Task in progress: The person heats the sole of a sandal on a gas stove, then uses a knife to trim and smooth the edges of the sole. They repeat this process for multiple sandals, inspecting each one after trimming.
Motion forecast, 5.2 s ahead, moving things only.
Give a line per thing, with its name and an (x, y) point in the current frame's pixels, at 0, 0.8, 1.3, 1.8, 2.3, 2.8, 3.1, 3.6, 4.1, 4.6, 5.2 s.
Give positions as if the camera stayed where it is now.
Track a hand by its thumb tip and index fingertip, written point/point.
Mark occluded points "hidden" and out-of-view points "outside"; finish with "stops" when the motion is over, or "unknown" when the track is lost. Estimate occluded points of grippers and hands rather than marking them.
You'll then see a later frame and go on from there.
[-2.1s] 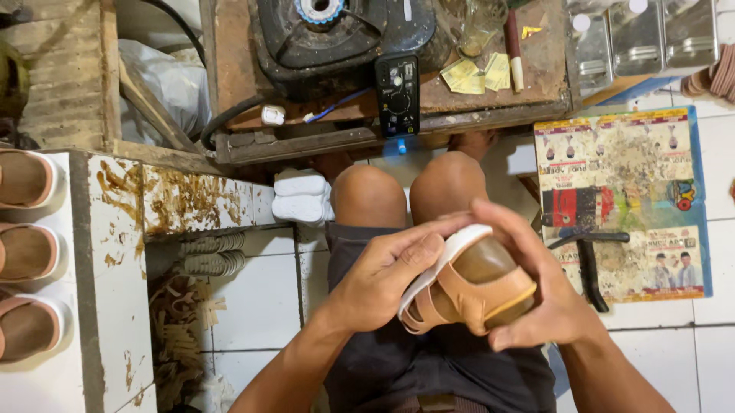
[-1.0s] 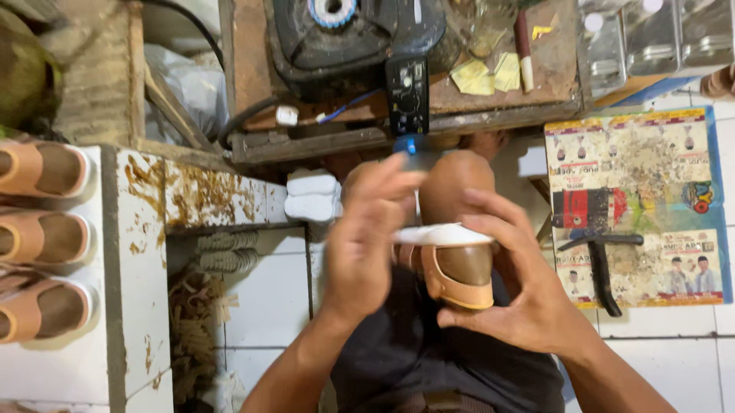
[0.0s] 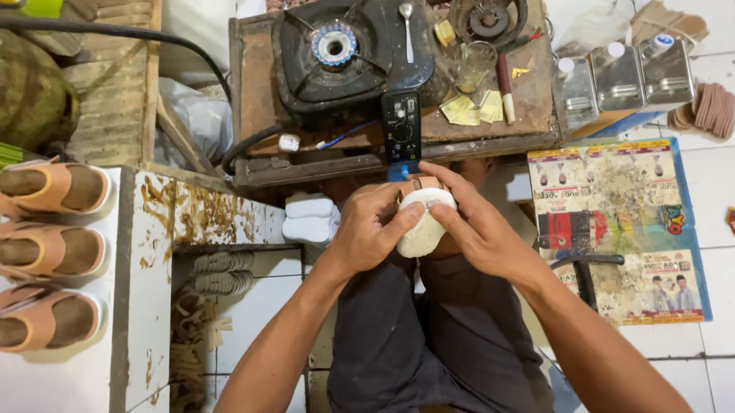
tan sandal with white sole on a last: (423, 216) (402, 250) (419, 246) (463, 288) (467, 275) (592, 208) (588, 213) (582, 166) (436, 196) (432, 217) (426, 250)
left hand: (418, 207)/(417, 200) (394, 277)/(367, 209) (419, 254)/(374, 207) (487, 305)/(435, 257) (490, 301)/(432, 236) (403, 274)/(401, 245) (403, 271)/(404, 245) (469, 218)/(471, 203) (450, 199)/(446, 164) (410, 219)/(415, 165) (421, 266)/(422, 205)
right hand: (436, 209)/(425, 171) (463, 254)/(418, 224) (465, 293)/(437, 226) (487, 366)/(457, 278) (499, 328)/(475, 273) (611, 206)/(595, 212) (608, 219)/(652, 210) (590, 197)/(564, 186) (482, 192)/(488, 141) (444, 241)/(438, 201) (450, 306)/(440, 293)

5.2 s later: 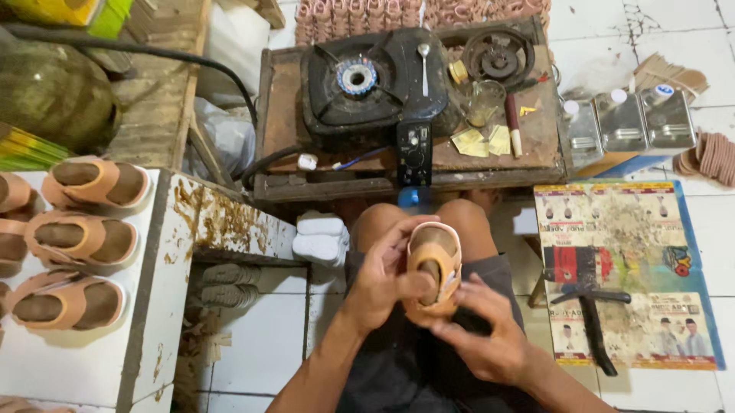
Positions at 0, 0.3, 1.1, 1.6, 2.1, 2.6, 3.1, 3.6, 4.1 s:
tan sandal with white sole on a last: (433, 272) (429, 256) (385, 281) outside (54, 358) stops
tan sandal upper on a last: (23, 406) (23, 406) (23, 406) (23, 406) (393, 230) (479, 162) (500, 132) (471, 123) (373, 63)
white rubber sole: (317, 245) (317, 245) (317, 245) (317, 245) (317, 245) (317, 245) (323, 253) (311, 257) (364, 252)
left hand: (428, 284)/(432, 228) (456, 300)/(431, 207) (369, 343)/(340, 258) outside (38, 352)/outside (281, 254)/(266, 238) (325, 257)/(308, 234) (317, 263)/(311, 267) (366, 288)/(351, 265)
right hand: (454, 328)/(446, 313) (443, 298)/(454, 250) (408, 278)/(394, 248) (120, 402)/(12, 376) (406, 201)/(382, 197) (505, 126)/(470, 137) (534, 105)/(484, 108) (515, 96)/(472, 93) (380, 27)/(384, 43)

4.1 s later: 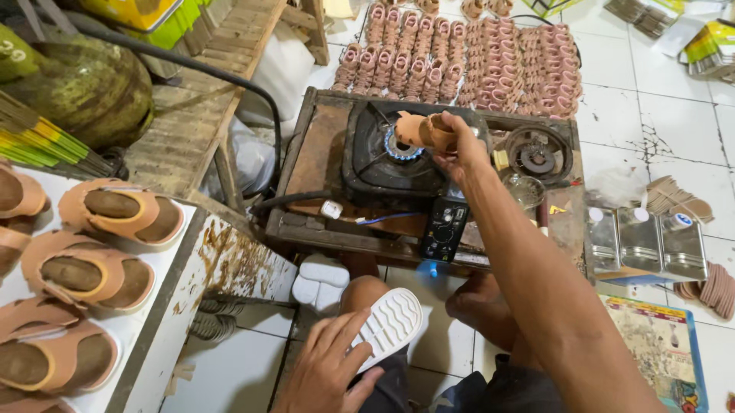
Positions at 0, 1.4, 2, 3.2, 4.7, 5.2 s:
tan sandal upper on a last: (425, 133) (434, 399) outside (514, 285) (514, 285) (464, 170)
white rubber sole: (382, 328) (395, 335) (395, 335) (359, 161) (360, 109) (381, 153)
left hand: (378, 371)/(368, 343) (448, 389)/(439, 346) outside (358, 179)/(362, 144) (376, 117)/(383, 117) (391, 156)/(357, 119)
right hand: (441, 105)/(438, 117) (467, 354)/(458, 357) outside/(460, 371) (543, 263)/(497, 250) (550, 269)/(503, 253) (470, 153)/(465, 158)

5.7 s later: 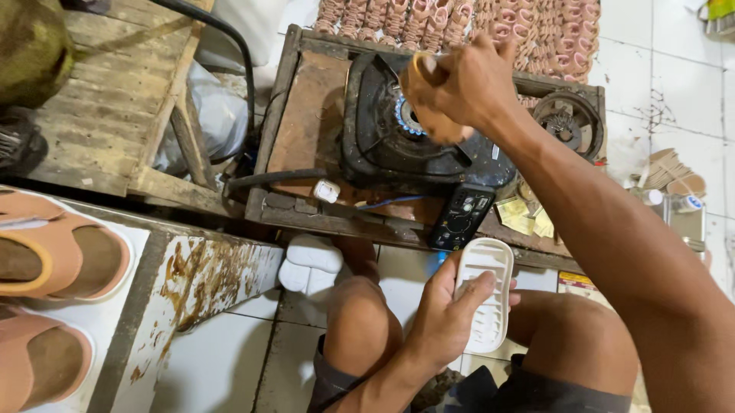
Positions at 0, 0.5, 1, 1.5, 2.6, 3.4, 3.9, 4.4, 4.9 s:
tan sandal upper on a last: (434, 101) (442, 107) (441, 107) (471, 338) (433, 407) outside outside outside outside
white rubber sole: (483, 295) (491, 279) (460, 257) (389, 319) (412, 361) (411, 390) (419, 412) outside outside
left hand: (492, 277)/(499, 260) (503, 261)/(502, 243) (427, 232)/(461, 213) (354, 304)/(378, 255) (387, 393)/(415, 339) outside/(415, 371) outside/(429, 403) outside/(435, 392) outside
right hand: (415, 92)/(438, 78) (415, 98)/(437, 86) (439, 93)/(449, 91) (476, 354)/(467, 294) outside/(466, 383) outside/(463, 402) outside/(463, 405) outside outside

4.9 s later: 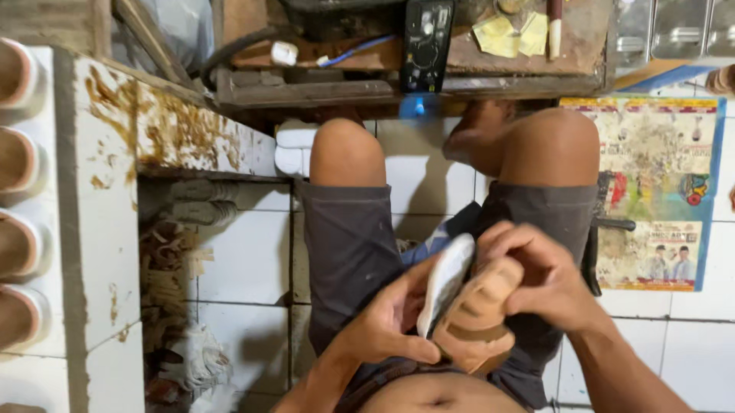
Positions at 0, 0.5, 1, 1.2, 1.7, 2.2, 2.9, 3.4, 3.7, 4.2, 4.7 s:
tan sandal upper on a last: (478, 315) (443, 310) (441, 311) (440, 313) (365, 151) (363, 143) (371, 217) (429, 212) (431, 213) (494, 236) (485, 244)
white rubber sole: (444, 285) (430, 264) (431, 267) (430, 274) (390, 151) (364, 164) (404, 206) (452, 191) (455, 197) (454, 217) (451, 214)
left hand: (433, 337)/(448, 258) (407, 281)/(427, 272) (406, 280)/(430, 279) (420, 304)/(430, 281) (372, 170)/(349, 100) (387, 170)/(358, 111) (334, 199)/(366, 147) (415, 193)/(425, 151) (415, 198)/(423, 153) (440, 198)/(456, 173) (444, 226)/(449, 187)
right hand: (495, 304)/(488, 252) (445, 303)/(457, 264) (443, 305)/(457, 267) (441, 311)/(459, 268) (380, 237)/(407, 161) (397, 161)/(392, 132) (408, 265)/(411, 195) (459, 190)/(447, 158) (463, 205)/(454, 170) (543, 245)/(496, 175) (534, 258)/(496, 186)

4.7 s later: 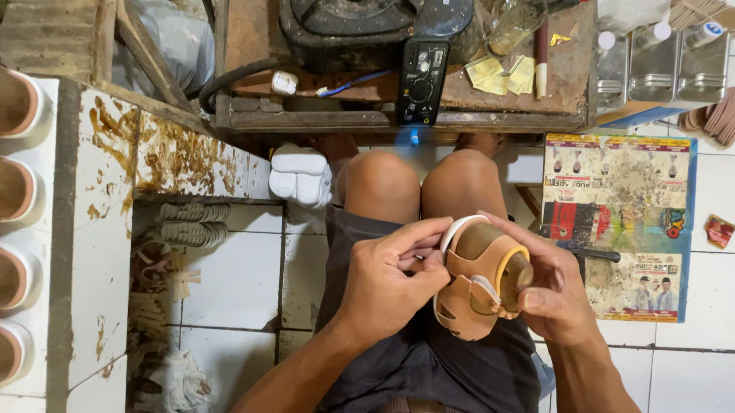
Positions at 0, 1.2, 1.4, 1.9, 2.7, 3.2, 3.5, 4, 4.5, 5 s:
tan sandal upper on a last: (480, 278) (434, 270) (435, 268) (432, 261) (437, 243) (442, 287) (450, 282) (440, 287) (434, 287) (432, 271)
white rubber sole: (447, 247) (459, 263) (461, 263) (459, 259) (453, 222) (464, 276) (471, 268) (474, 280) (470, 281) (468, 265)
black T-shaped cobbler's hammer: (581, 257) (542, 240) (545, 252) (548, 294) (566, 312) (567, 256) (562, 234) (555, 216) (557, 266) (558, 301)
left hand: (440, 259)/(445, 220) (430, 258)/(440, 216) (425, 253)/(439, 219) (419, 240)/(435, 205) (387, 215)/(394, 189) (456, 320)/(447, 276) (472, 303)/(452, 269) (463, 279)/(455, 255) (440, 257)/(443, 247) (436, 240)/(439, 231)
right hand: (528, 293)/(489, 219) (497, 241)/(471, 230) (500, 263)/(478, 247) (501, 294)/(480, 273) (536, 291)/(510, 263) (532, 259)/(493, 257) (516, 264)/(480, 258) (511, 246)/(473, 241) (512, 278)/(486, 263) (502, 310)/(483, 290)

